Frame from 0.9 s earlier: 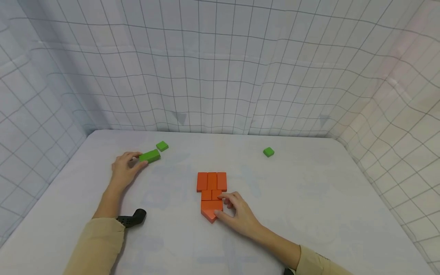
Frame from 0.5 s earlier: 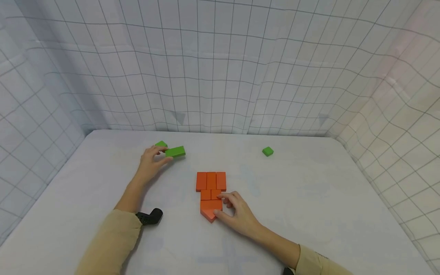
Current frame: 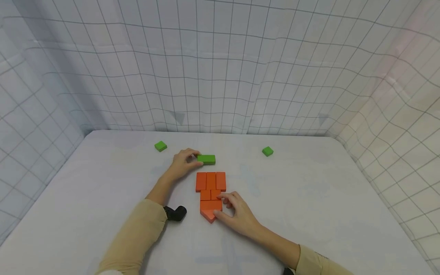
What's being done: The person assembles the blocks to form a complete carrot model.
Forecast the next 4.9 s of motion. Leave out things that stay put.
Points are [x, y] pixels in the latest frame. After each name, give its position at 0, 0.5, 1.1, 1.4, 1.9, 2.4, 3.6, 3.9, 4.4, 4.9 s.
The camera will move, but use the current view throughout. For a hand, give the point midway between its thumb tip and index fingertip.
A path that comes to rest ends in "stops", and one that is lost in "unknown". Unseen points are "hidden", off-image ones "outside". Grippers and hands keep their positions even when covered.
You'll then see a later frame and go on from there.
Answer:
long green rectangular block: [206, 160] [212, 162] [211, 165] stops
small green square block: [161, 146] [161, 146] [161, 146] [161, 146] [161, 146] [161, 146] [161, 145] [162, 146] [189, 151] [199, 159]
left hand: [195, 159] [200, 161] [199, 162] [198, 165] [198, 166] [197, 160] [153, 146] [154, 147] [181, 152] [191, 160]

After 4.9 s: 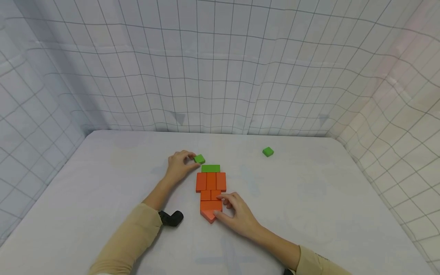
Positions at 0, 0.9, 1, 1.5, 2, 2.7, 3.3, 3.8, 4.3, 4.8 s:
small green square block: [268, 152] [268, 152] [268, 152] [268, 152] [268, 152] [268, 151] [252, 151] [226, 158] [222, 159] [221, 160]
right hand: [209, 205] [209, 205] [208, 205] [209, 205] [252, 149] [263, 153] [246, 153] [221, 160] stops

